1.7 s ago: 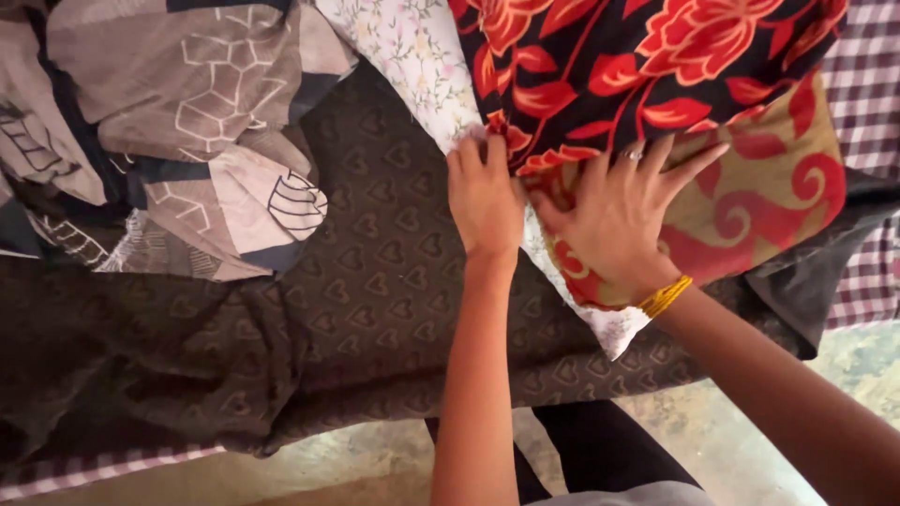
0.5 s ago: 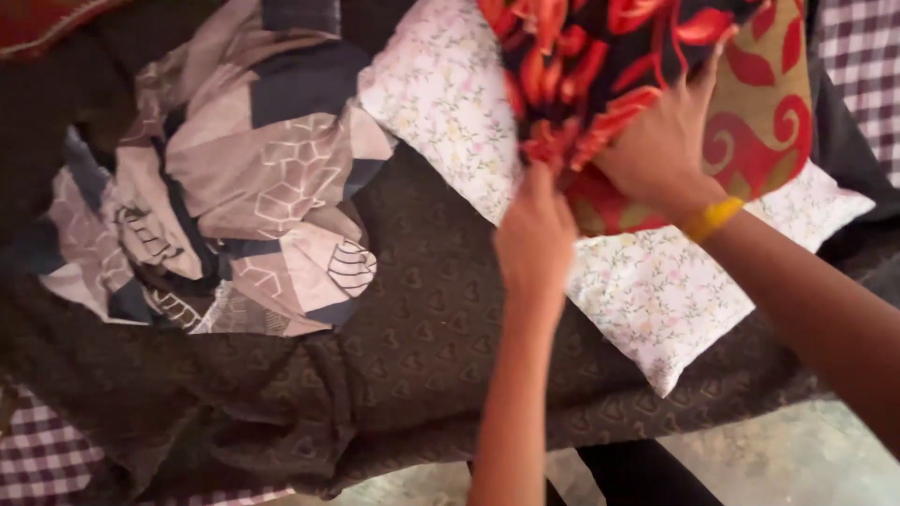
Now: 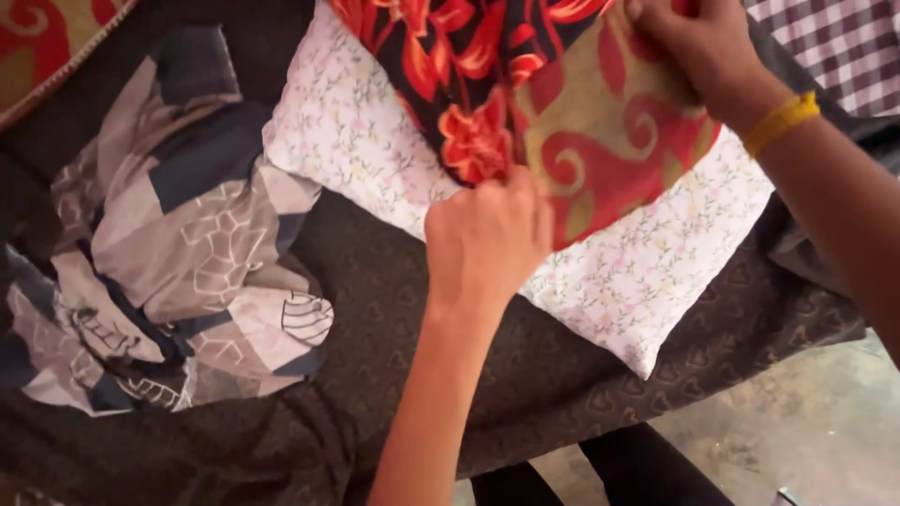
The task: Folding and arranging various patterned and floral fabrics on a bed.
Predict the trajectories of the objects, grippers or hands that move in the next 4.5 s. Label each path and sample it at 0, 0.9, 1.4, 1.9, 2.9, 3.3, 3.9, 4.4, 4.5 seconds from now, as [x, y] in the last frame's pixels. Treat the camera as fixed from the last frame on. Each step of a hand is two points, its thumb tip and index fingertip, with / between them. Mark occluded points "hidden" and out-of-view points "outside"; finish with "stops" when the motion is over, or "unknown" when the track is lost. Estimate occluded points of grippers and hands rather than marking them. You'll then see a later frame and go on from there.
black pillowcase with red flowers: [457, 56] [432, 78] [470, 67] [456, 84] [579, 69] [754, 505] [607, 411] [367, 488] [400, 452]
red and gold patterned pillow: [612, 134] [455, 223] [520, 165] [525, 176] [588, 265] hidden hidden [431, 62] [464, 196]
left hand: [542, 182]/[519, 176] [626, 59]/[634, 21] [392, 129]/[374, 109] [382, 175]/[363, 136] [390, 248]/[395, 234] unknown
right hand: [644, 15]/[655, 4] [600, 54]/[606, 49] [646, 54]/[681, 17] [666, 48]/[663, 52] [773, 204]/[744, 199] unknown

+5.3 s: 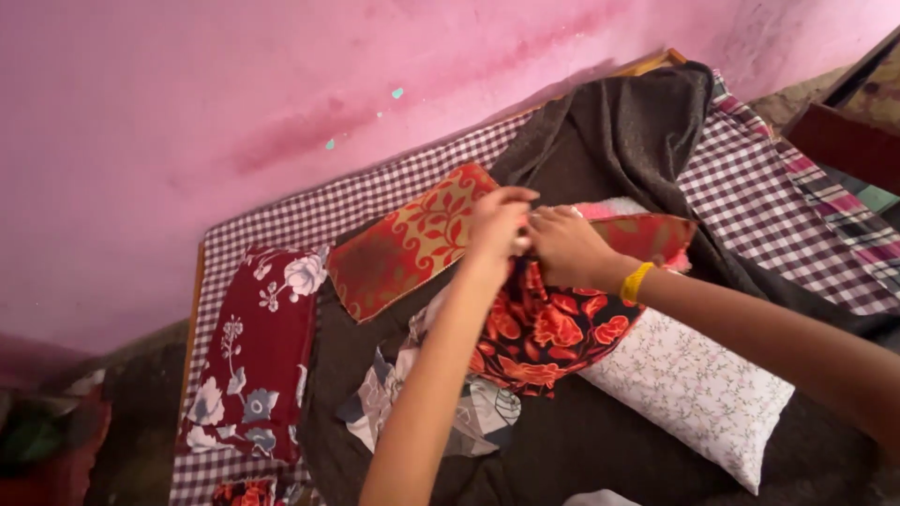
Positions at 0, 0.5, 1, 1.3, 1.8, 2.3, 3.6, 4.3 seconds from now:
black pillowcase with red flowers: [548, 330] [545, 319] [468, 243] [543, 244] [535, 218] [533, 219] [547, 256] [567, 256]
red and gold patterned pillow: [640, 239] [570, 266] [578, 248] [625, 317] [608, 286] [604, 312] [616, 323] [609, 337]
left hand: [512, 205]/[518, 196] [536, 197]/[510, 210] [531, 193]/[516, 176] [586, 277]/[587, 259] [575, 228]/[572, 227] [576, 232]/[564, 231] [511, 251]/[478, 273] [500, 239]/[510, 247]
right hand: [538, 274]/[533, 233] [523, 200]/[525, 194] [603, 163]/[593, 160] [673, 272]/[670, 268] [602, 282]/[585, 264] [585, 272]/[577, 261] [553, 220]/[563, 220] [587, 213]/[601, 203]

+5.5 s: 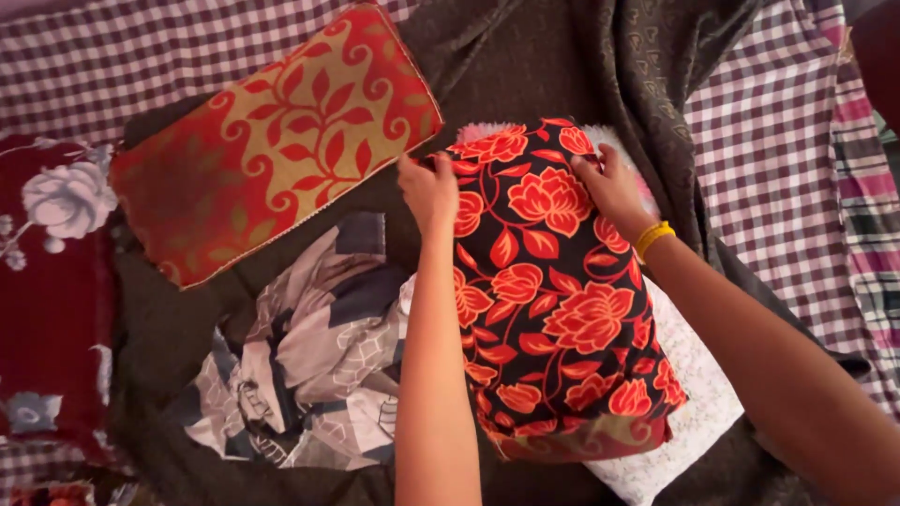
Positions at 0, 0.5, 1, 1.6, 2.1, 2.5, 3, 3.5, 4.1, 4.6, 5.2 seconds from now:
black pillowcase with red flowers: [555, 281] [556, 278] [561, 286] [567, 377] [578, 299] [552, 243] [565, 183] [578, 204] [672, 234] [661, 321] [536, 357]
red and gold patterned pillow: [588, 439] [599, 442] [587, 443] [576, 461] [566, 477] [549, 408] [560, 348] [569, 334] [665, 293] [802, 180] [562, 195]
left hand: [443, 156]/[400, 154] [427, 167]/[460, 169] [424, 208]/[452, 207] [457, 270]/[472, 266] [482, 194]/[476, 218] [490, 226]/[464, 203] [502, 286]/[474, 258] [517, 316]/[485, 290] [465, 241]/[460, 230] outside [286, 135]/[301, 131]
right hand: [577, 160]/[605, 144] [642, 142]/[604, 150] [648, 188]/[628, 182] [663, 287]/[634, 287] [668, 169]/[656, 170] [606, 211]/[626, 180] [620, 312]/[642, 274] [608, 334]/[665, 277] [864, 277]/[865, 262] outside outside

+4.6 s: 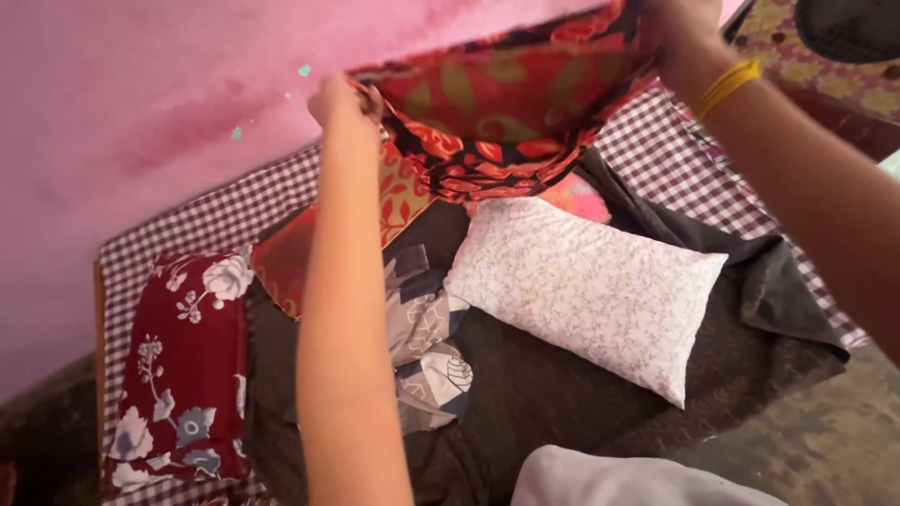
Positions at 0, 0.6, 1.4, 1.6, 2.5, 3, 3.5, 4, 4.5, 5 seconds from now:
black pillowcase with red flowers: [499, 162] [474, 224] [496, 221] [503, 222] [464, 263] [416, 236] [347, 190] [330, 212] [325, 223] [329, 227]
red and gold patterned pillow: [499, 91] [455, 142] [480, 138] [485, 149] [419, 198] [356, 175] [266, 151] [271, 192] [267, 182] [270, 183]
left hand: [348, 75]/[357, 70] [346, 148]/[350, 151] [399, 178]/[416, 166] [409, 202]/[417, 182] [386, 254]/[391, 239] [304, 241]/[299, 221] outside [271, 260]/[245, 218] [276, 248]/[225, 200] [260, 239]/[239, 194]
right hand: [642, 21]/[633, 9] [541, 65]/[534, 58] [546, 67]/[546, 60] [542, 76]/[535, 73] [493, 199]/[459, 184] [439, 174]/[435, 160] [356, 105]/[370, 94] [335, 125]/[342, 117] [318, 143]/[303, 117] [307, 175]/[286, 138]

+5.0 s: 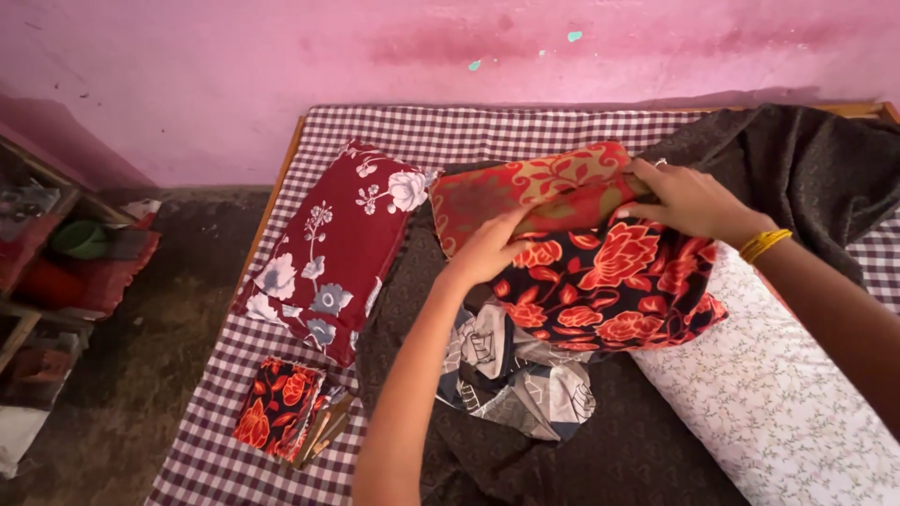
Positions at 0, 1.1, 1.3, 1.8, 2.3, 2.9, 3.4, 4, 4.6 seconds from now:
black pillowcase with red flowers: [612, 281] [536, 314] [526, 320] [525, 318] [523, 309] [518, 311] [516, 301] stops
red and gold patterned pillow: [577, 208] [551, 233] [539, 238] [527, 242] hidden hidden [523, 258] [513, 263] [514, 263]
left hand: [530, 253]/[540, 203] [489, 222]/[489, 214] [477, 239]/[477, 231] [451, 249]/[433, 247] [461, 233]/[436, 243] [468, 246]/[446, 258] [463, 256]/[451, 265] [441, 256]/[445, 267] [436, 262]/[443, 269]
right hand: [623, 220]/[620, 173] [610, 235]/[613, 224] [588, 249]/[592, 228] [594, 261]/[592, 245] [599, 231]/[590, 243] [584, 271]/[579, 248] [539, 282]/[531, 242] [530, 279]/[530, 252] [530, 279]/[532, 251]

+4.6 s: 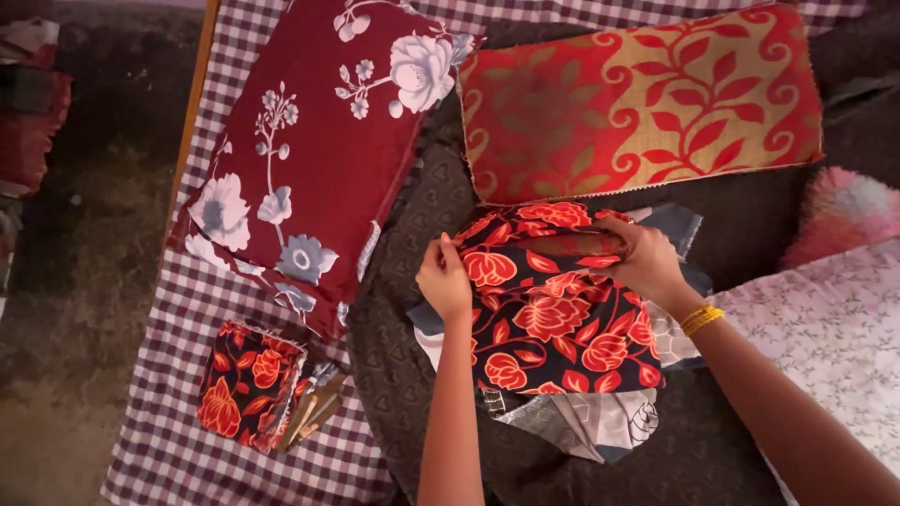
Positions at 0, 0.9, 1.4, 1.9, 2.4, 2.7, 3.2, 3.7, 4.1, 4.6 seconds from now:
black pillowcase with red flowers: [560, 309] [569, 323] [557, 299] [520, 301] [518, 323] [517, 313] [461, 222] [352, 149] [346, 133] [331, 132]
red and gold patterned pillow: [570, 246] [565, 290] [544, 277] [525, 265] [508, 254] [529, 221] [471, 108] outside outside hidden
left hand: [444, 235]/[455, 242] [447, 313]/[457, 302] [456, 268]/[444, 244] [436, 254]/[426, 244] [441, 294]/[432, 260] [438, 278]/[433, 270] [362, 117]/[372, 111] [393, 149]/[362, 104] [415, 174]/[390, 118] [427, 185]/[409, 125]
right hand: [590, 272]/[599, 222] [623, 321]/[615, 266] [646, 306]/[640, 240] [566, 235]/[581, 203] [549, 290]/[562, 260] [556, 256]/[571, 242] [575, 85]/[593, 106] [474, 154]/[501, 123] [489, 241]/[498, 202] [432, 119]/[395, 79]

